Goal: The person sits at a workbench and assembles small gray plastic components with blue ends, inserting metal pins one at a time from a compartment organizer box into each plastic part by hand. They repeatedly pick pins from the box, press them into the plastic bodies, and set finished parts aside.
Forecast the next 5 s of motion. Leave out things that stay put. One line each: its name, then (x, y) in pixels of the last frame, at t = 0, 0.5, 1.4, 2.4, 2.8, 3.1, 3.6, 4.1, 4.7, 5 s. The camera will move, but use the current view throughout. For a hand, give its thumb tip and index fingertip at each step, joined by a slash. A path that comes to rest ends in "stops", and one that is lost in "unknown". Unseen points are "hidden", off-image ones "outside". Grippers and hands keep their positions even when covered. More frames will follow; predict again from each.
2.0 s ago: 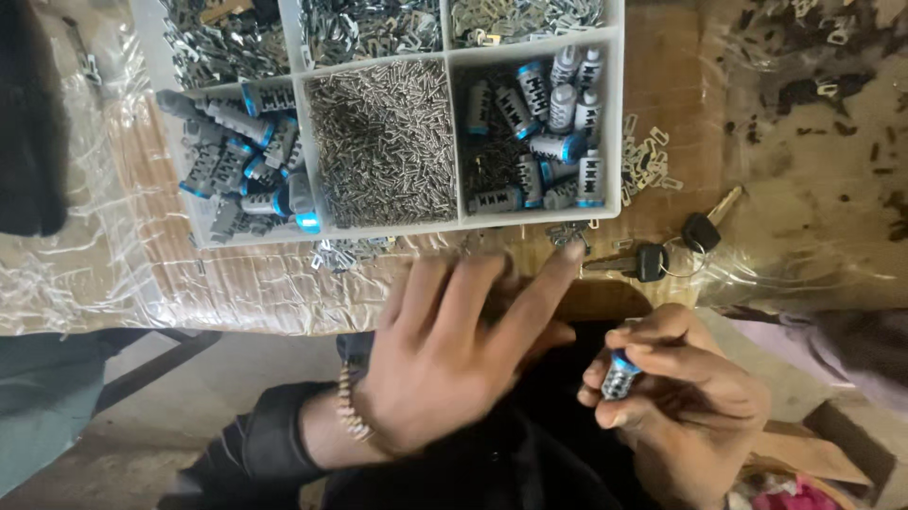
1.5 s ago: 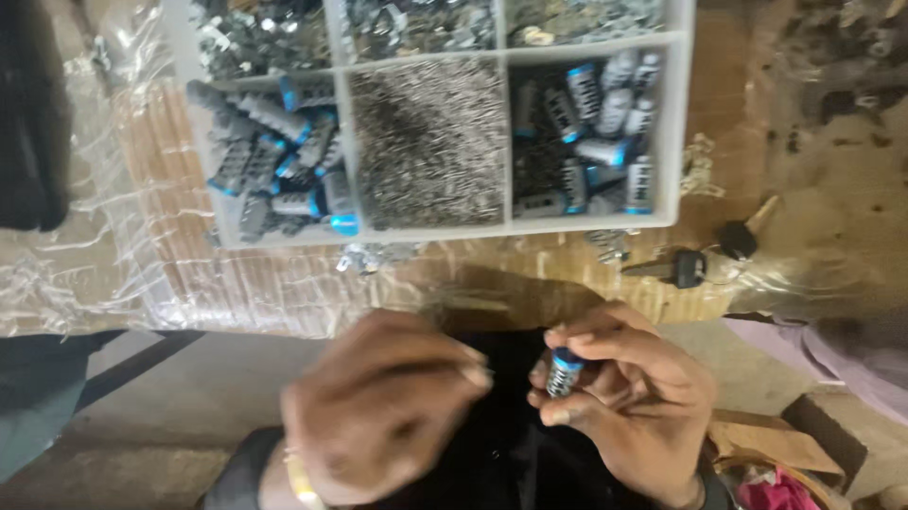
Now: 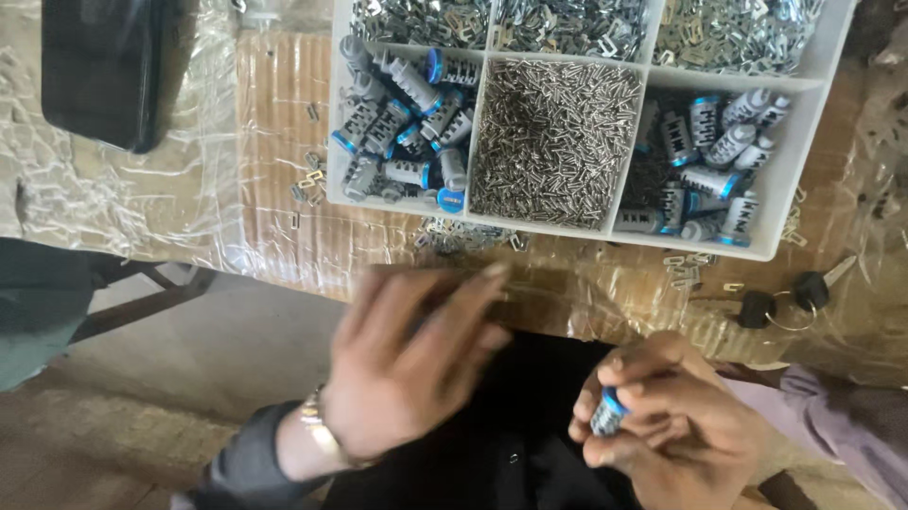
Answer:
gray lock cylinder with blue end: (609, 412) (584, 371) (573, 422) (675, 408) (604, 393) (625, 437) (650, 359) hidden hidden hidden
pair of black-headed keys on a ring: (787, 302) (787, 302) (787, 302) (787, 302) (787, 302) (787, 302) (484, 343) (511, 414) hidden hidden
left hand: (510, 327)/(506, 265) (466, 340)/(472, 325) (560, 439)/(573, 394) (542, 309)/(590, 277) (584, 409)/(620, 403) (609, 447)/(657, 416) (523, 371)/(527, 333) (472, 444)/(463, 425) (504, 164)/(507, 134) (524, 138)/(518, 131)
right hand: (584, 437)/(621, 392) (565, 409)/(601, 362) (582, 452)/(594, 404) (644, 425)/(697, 387) (594, 423)/(625, 379) (639, 456)/(664, 417) (659, 372)/(670, 341) (525, 404)/(523, 370) (734, 171)/(726, 134) (737, 177)/(743, 147)

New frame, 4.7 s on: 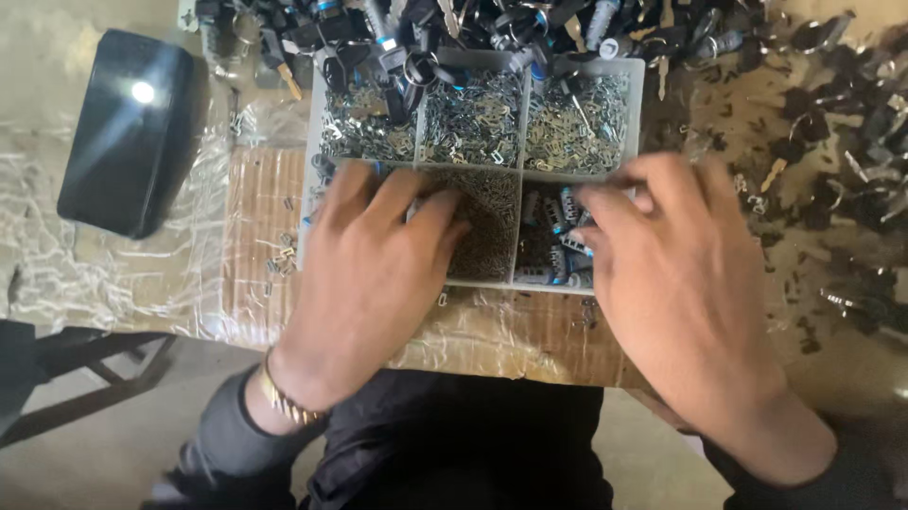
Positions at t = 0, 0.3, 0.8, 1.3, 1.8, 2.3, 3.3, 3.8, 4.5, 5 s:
gray lock cylinder with blue end: hidden (594, 212) (575, 195) (669, 180) (633, 173) (648, 176) (674, 265) (485, 396) (460, 389) (470, 387)
left hand: (438, 238)/(438, 216) (452, 218)/(445, 214) (463, 234)/(463, 203) (281, 263)/(294, 208) (277, 254)/(292, 204) (295, 317)/(310, 263) (425, 357)/(432, 322) (475, 418)/(468, 382) (444, 403)/(438, 370) (456, 405)/(451, 373)
right hand: (607, 236)/(594, 211) (604, 240)/(602, 219) (607, 209)/(621, 155) (661, 230)/(676, 192) (627, 220)/(654, 186) (629, 229)/(658, 199) (618, 309)/(687, 242) (656, 276)/(648, 230) (650, 375)/(634, 299) (580, 359)/(630, 316)

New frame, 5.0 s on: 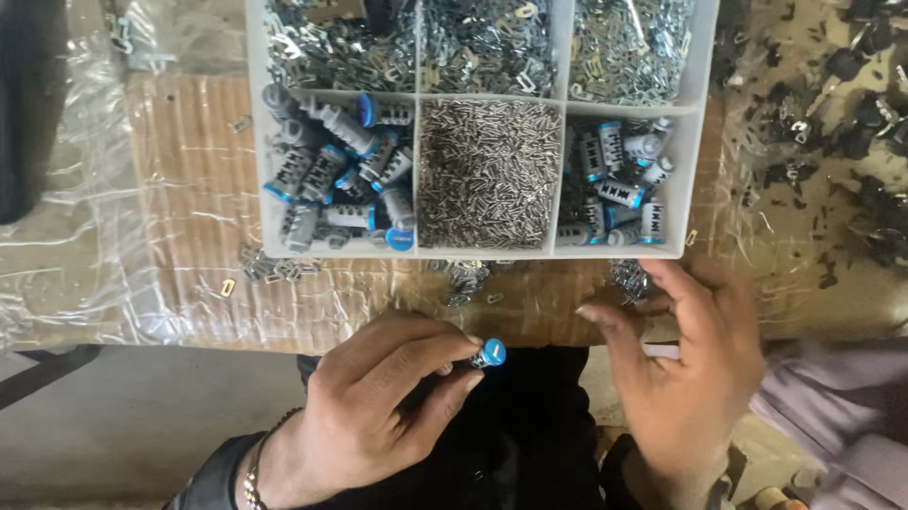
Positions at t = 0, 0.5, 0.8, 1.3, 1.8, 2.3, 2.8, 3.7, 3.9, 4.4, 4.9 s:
gray lock cylinder with blue end: (487, 356) (480, 362) (537, 376) (701, 212) (579, 148) (583, 178) (579, 180) (574, 180) (576, 177) (592, 157) (578, 178)
left hand: (470, 374)/(465, 344) (463, 380)/(454, 350) (518, 403)/(505, 362) (287, 260)/(274, 219) (505, 202)/(493, 178) (554, 190)/(547, 157) (551, 195)/(552, 158) (528, 209)/(532, 188) (529, 205)/(527, 177) (495, 160)/(504, 132) (539, 208)/(519, 168)
right hand: (592, 307)/(648, 261) (622, 294)/(682, 283) (573, 365)/(568, 336) (716, 232)/(709, 190) (564, 180)/(593, 100) (579, 199)/(605, 132) (581, 193)/(602, 142) (570, 200)/(599, 144) (567, 204)/(595, 141) (572, 191)/(614, 119) (576, 200)/(602, 149)

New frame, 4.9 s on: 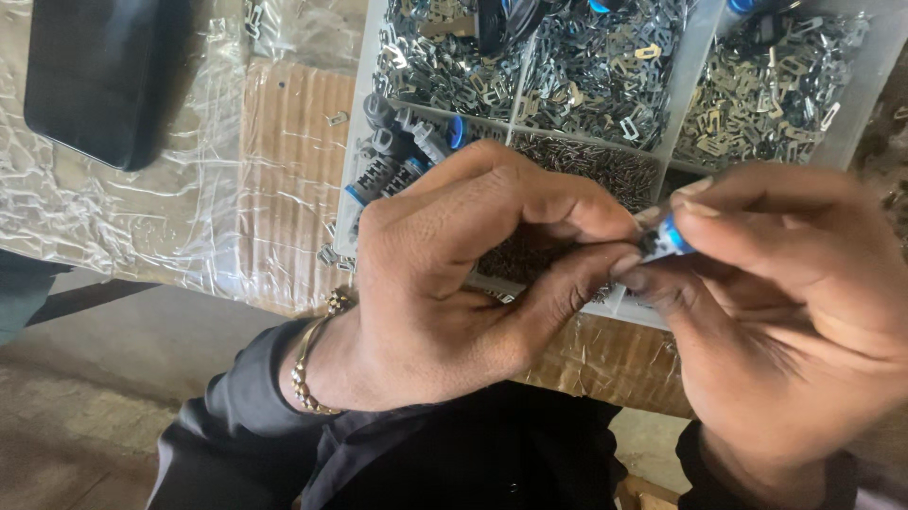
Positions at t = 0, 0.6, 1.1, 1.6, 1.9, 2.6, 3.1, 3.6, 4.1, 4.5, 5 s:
gray lock cylinder with blue end: (663, 239) (666, 228) (655, 241) (660, 229) (668, 229) (681, 214) (668, 253) (669, 230) (713, 424) (613, 433) (645, 428)
left hand: (611, 265)/(600, 222) (597, 228)/(612, 205) (596, 261)/(600, 201) (609, 224)/(599, 190) (593, 249)/(608, 230) (595, 214)/(607, 185) (605, 279)/(573, 247) (565, 238)/(582, 217) (730, 352)/(783, 331) outside (483, 357)/(555, 349)
right hand: (654, 261)/(698, 215) (650, 251)/(709, 198) (643, 267)/(690, 218) (639, 238)/(680, 194) (655, 251)/(710, 199) (650, 237)/(721, 177) (643, 268)/(715, 227) (640, 240)/(707, 183) (673, 435)/(741, 418) (627, 460)/(632, 427) (613, 445)/(671, 428)

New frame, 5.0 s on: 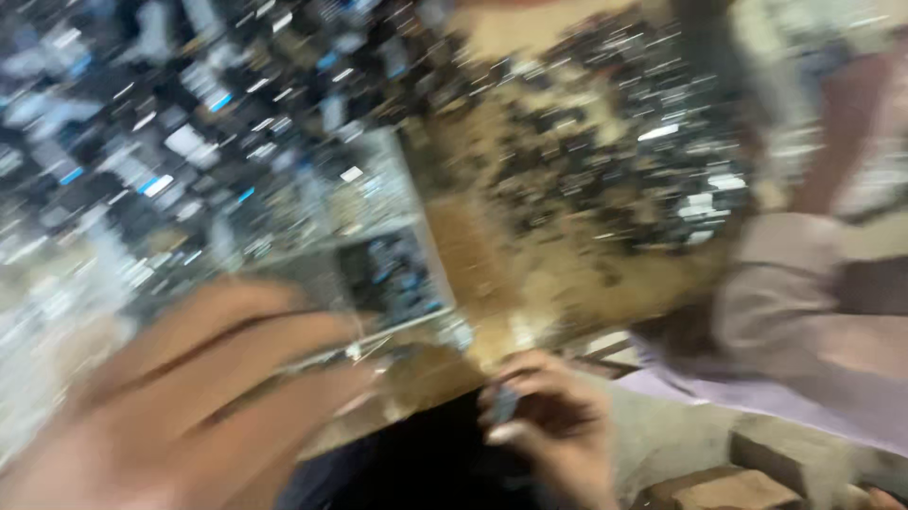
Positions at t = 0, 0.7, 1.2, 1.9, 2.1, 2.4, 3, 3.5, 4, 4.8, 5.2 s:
gray lock cylinder with blue end: (504, 404) (554, 312) (532, 400) (501, 442) (463, 446) (428, 459) (406, 462) (401, 465) (379, 481) outside (333, 508)
left hand: (310, 422)/(343, 380) (418, 451)/(417, 419) outside (379, 444)/(374, 423) (417, 464)/(398, 447) (372, 497)/(360, 463) (361, 465)/(327, 461) (334, 494)/(313, 475) outside/(314, 501) outside (337, 503)/(318, 473)
right hand: (496, 434)/(514, 390) (548, 341)/(570, 303) (533, 428)/(544, 375) (499, 477)/(503, 411) (473, 473)/(467, 422) (435, 477)/(428, 430) (413, 486)/(407, 430) (409, 495)/(401, 451) (394, 508)/(373, 454) outside outside/(352, 495)

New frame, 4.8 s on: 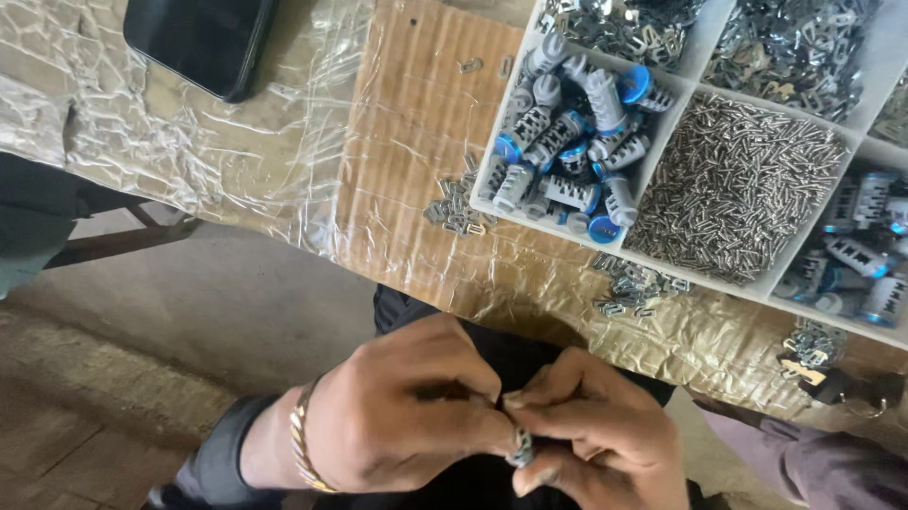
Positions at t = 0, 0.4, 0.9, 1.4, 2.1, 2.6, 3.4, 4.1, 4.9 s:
gray lock cylinder with blue end: (519, 441) (519, 405) (598, 422) (595, 428) (641, 436) (704, 461) (643, 436) (572, 405) (634, 422)
left hand: (480, 441)/(505, 432) (543, 419)/(538, 374) (475, 334)/(475, 278) (453, 337)/(475, 324) (647, 461)/(672, 453) (698, 383)/(778, 343) (611, 459)/(626, 450) (501, 335)/(493, 271) (608, 427)/(626, 420)
right hand: (518, 467)/(518, 411) (526, 451)/(535, 403) (580, 451)/(613, 412) (580, 449)/(615, 408) (630, 461)/(655, 417) (693, 491)/(725, 454) (624, 457)/(655, 412) (570, 425)/(584, 378) (625, 448)/(660, 401)

